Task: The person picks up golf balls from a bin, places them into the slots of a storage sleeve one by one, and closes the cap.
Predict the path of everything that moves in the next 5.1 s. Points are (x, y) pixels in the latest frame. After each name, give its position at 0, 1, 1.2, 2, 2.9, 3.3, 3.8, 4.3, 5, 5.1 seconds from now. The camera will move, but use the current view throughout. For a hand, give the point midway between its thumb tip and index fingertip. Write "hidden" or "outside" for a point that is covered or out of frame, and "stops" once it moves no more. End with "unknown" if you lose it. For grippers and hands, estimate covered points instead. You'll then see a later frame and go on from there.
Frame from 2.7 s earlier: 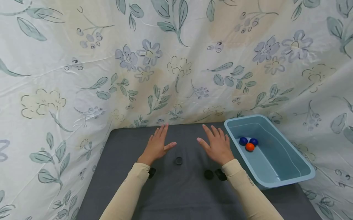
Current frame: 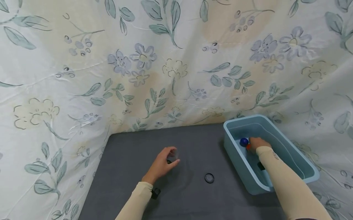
orange golf ball: (249, 147) (244, 132) (235, 129) (194, 144) (177, 162) stops
clear plastic ball sleeve: (172, 157) (175, 156) (175, 157) (179, 158) stops
left hand: (180, 156) (183, 155) (184, 155) (187, 158) (187, 158) (186, 158) stops
right hand: (253, 148) (245, 134) (235, 131) (194, 145) (193, 142) (214, 128) (235, 123) (241, 134) (247, 142) (246, 142)

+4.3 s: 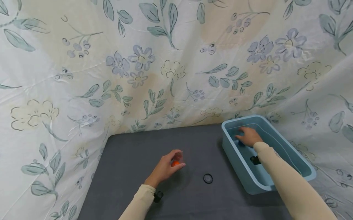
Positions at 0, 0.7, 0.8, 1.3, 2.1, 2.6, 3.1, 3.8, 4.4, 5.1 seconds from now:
blue golf ball: (241, 143) (241, 139) (241, 138) (241, 135) (228, 131) (208, 142) (194, 151) (183, 165) (182, 165) (179, 164)
clear plastic ball sleeve: (178, 159) (176, 160) (176, 159) (177, 159) (181, 160) (183, 161) (183, 162) (184, 163) (184, 163) (181, 163)
right hand: (239, 134) (245, 142) (244, 142) (243, 137) (229, 131) (208, 142) (194, 151) (197, 145) (224, 128) (245, 133)

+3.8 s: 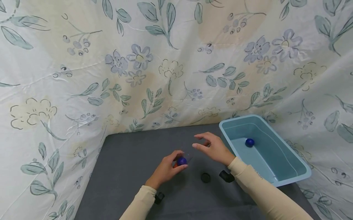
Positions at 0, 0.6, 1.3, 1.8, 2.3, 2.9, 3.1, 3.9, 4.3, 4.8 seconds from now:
blue golf ball: (249, 142) (249, 142) (249, 142) (249, 142) (247, 141) (244, 139) (239, 135) (206, 134) (189, 144) (180, 152)
right hand: (195, 142) (221, 125) (241, 130) (250, 141) (251, 142) (248, 142) (242, 138) (209, 137) (192, 147) (183, 153)

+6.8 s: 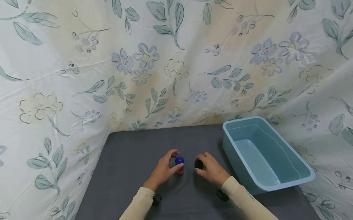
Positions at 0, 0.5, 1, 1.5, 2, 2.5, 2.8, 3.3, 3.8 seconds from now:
black round cap: (199, 164) (189, 159) (181, 157) (178, 157) (177, 159) stops
right hand: (196, 165) (188, 161) (183, 161) (179, 160) (179, 162) stops

